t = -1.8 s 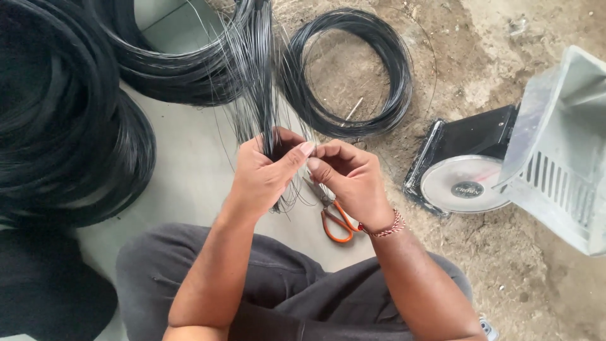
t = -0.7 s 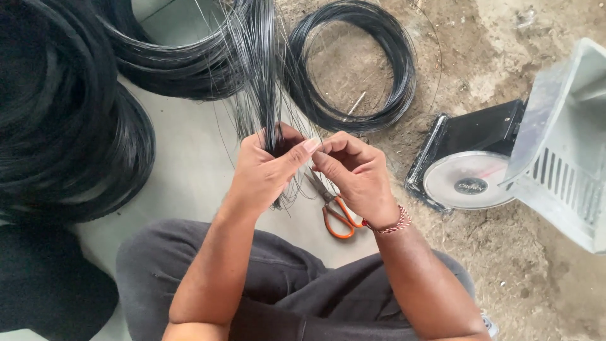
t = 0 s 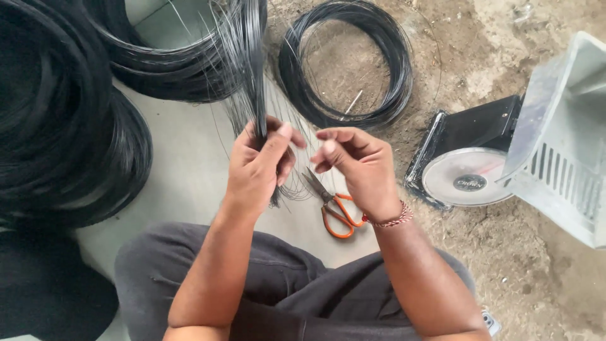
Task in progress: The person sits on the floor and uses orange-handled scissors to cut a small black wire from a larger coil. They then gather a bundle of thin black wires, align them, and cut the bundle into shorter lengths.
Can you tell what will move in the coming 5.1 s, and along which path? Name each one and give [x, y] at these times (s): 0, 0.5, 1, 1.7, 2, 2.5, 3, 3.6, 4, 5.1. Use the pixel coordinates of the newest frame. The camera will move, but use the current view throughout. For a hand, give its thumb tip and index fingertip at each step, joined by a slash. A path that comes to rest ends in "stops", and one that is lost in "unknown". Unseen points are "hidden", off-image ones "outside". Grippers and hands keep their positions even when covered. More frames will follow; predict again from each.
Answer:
bundle of thin black wire: [256, 99] [259, 100] [245, 99] [242, 97] [240, 97] [241, 97] [241, 98] [247, 97] [240, 96] [234, 98]
left hand: [286, 125]/[290, 133] [297, 133]/[298, 134] [262, 116]/[277, 145] [267, 115]/[278, 135] [255, 114]/[274, 136] [262, 113]/[273, 134] [255, 113]/[269, 135] [267, 113]/[281, 149] [258, 112]/[274, 134] [258, 118]/[269, 117]
right hand: [322, 143]/[319, 137] [324, 140]/[317, 137] [290, 170]/[295, 155] [294, 174]/[283, 174] [426, 89]/[415, 87] [332, 131]/[333, 130] [402, 79]/[459, 60] [297, 177]/[307, 153] [399, 85]/[395, 91] [322, 135]/[319, 113]

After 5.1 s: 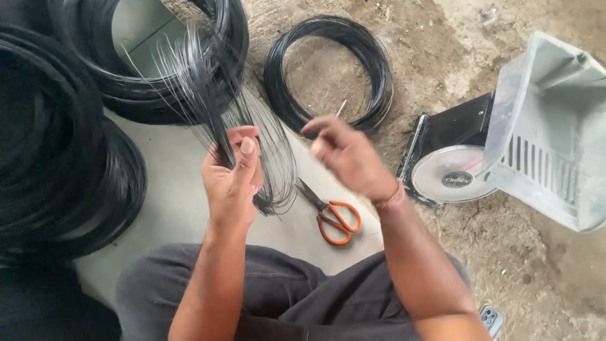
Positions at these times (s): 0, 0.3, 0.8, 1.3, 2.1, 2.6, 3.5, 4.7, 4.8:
bundle of thin black wire: [223, 121] [225, 120] [218, 122] [222, 123] [231, 122] [228, 123] [173, 147] [200, 163] [197, 161]
orange-handled scissors: [329, 212] [329, 212] [329, 212] [329, 212] [329, 212] [329, 212] [329, 212] [322, 218] [317, 218]
left hand: [247, 138]/[258, 136] [241, 135]/[257, 150] [234, 135]/[253, 153] [239, 135]/[256, 152] [276, 150]/[277, 145] [257, 144]/[261, 143] [187, 169]/[212, 187] [202, 164]/[216, 189] [200, 164]/[214, 189]
right hand: [310, 148]/[305, 128] [278, 187]/[284, 160] [372, 115]/[404, 116] [405, 88]/[393, 87] [292, 172]/[294, 162] [355, 106]/[354, 112] [439, 94]/[434, 97] [330, 214]/[333, 211] [322, 218]/[328, 209]

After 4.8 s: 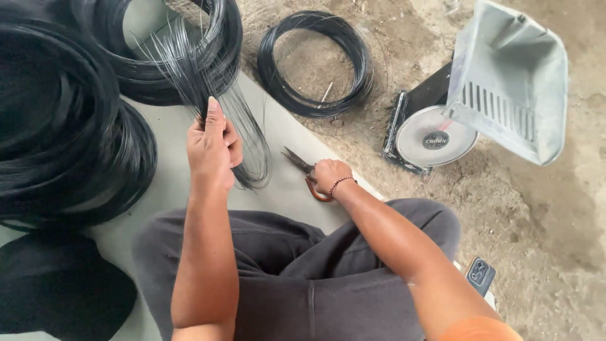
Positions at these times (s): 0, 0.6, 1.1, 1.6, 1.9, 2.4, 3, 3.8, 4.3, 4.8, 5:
bundle of thin black wire: [206, 99] [197, 95] [199, 89] [200, 87] [196, 84] [196, 87] [198, 90] [201, 88] [189, 98] [106, 110] [72, 116]
orange-handled scissors: [312, 173] [309, 94] [302, 74] [304, 63] [301, 49] [302, 77] [301, 74] [301, 57] [347, 76] [317, 148] [318, 155]
left hand: [209, 101]/[222, 126] [209, 96]/[219, 123] [214, 96]/[222, 124] [216, 100]/[224, 126] [214, 97]/[211, 130] [215, 101]/[223, 126] [216, 105]/[225, 130] [229, 97]/[232, 121] [206, 102]/[208, 139] [133, 123]/[159, 173] [103, 138]/[139, 186]
right hand: [318, 184]/[322, 178] [298, 95]/[311, 107] [300, 65]/[298, 88] [299, 47]/[300, 74] [294, 35]/[301, 64] [302, 55]/[298, 90] [300, 49]/[295, 84] [293, 63]/[302, 82] [327, 82]/[338, 100] [321, 170]/[325, 154] [304, 155]/[309, 136]

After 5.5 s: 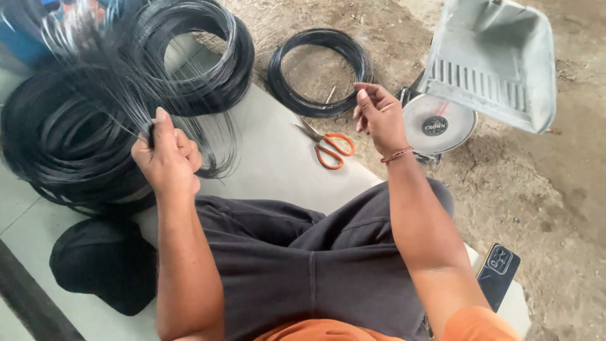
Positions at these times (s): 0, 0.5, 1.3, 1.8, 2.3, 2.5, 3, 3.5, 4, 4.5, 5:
bundle of thin black wire: [142, 99] [233, 125] [174, 129] [154, 109] [110, 131] [95, 132] [93, 129] [152, 122] [223, 108] [279, 140] [277, 144]
orange-handled scissors: [325, 144] [325, 144] [318, 155] [338, 128] [387, 108] [393, 109] [330, 147] stops
left hand: [157, 112]/[181, 150] [248, 126]/[254, 136] [196, 130]/[202, 137] [163, 97]/[180, 104] [65, 101]/[90, 99] [57, 108]/[54, 108] [69, 74]/[80, 113] [94, 72]/[111, 98] [217, 113]/[202, 124] [255, 127]/[240, 137] [266, 141]/[253, 142]
right hand: [361, 91]/[355, 87] [275, 160]/[270, 154] [333, 162]/[335, 157] [331, 142]/[344, 142] [372, 99]/[380, 120] [397, 114]/[398, 106] [347, 158]/[340, 155] [363, 156]/[347, 109] [364, 87]/[355, 83] [313, 114]/[319, 98] [300, 115]/[310, 116]

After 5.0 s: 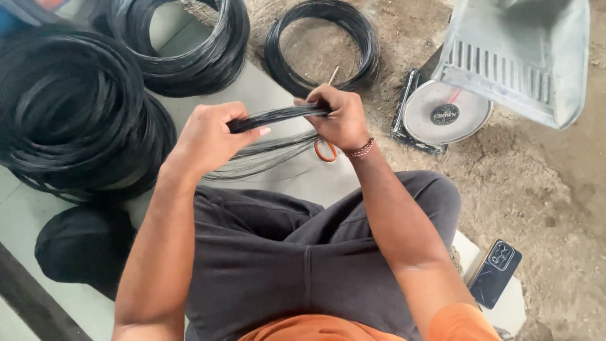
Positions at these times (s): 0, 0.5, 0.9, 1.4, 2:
bundle of thin black wire: [270, 137] [255, 132] [246, 143] [235, 124] [245, 132]
left hand: [258, 135]/[243, 137] [215, 121]/[199, 129] [243, 135]/[221, 128] [183, 127]/[173, 137] [206, 134]/[187, 133]
right hand: [296, 105]/[307, 106] [301, 105]/[311, 91] [259, 132]/[270, 126] [287, 102]/[296, 102] [294, 110]/[297, 94]

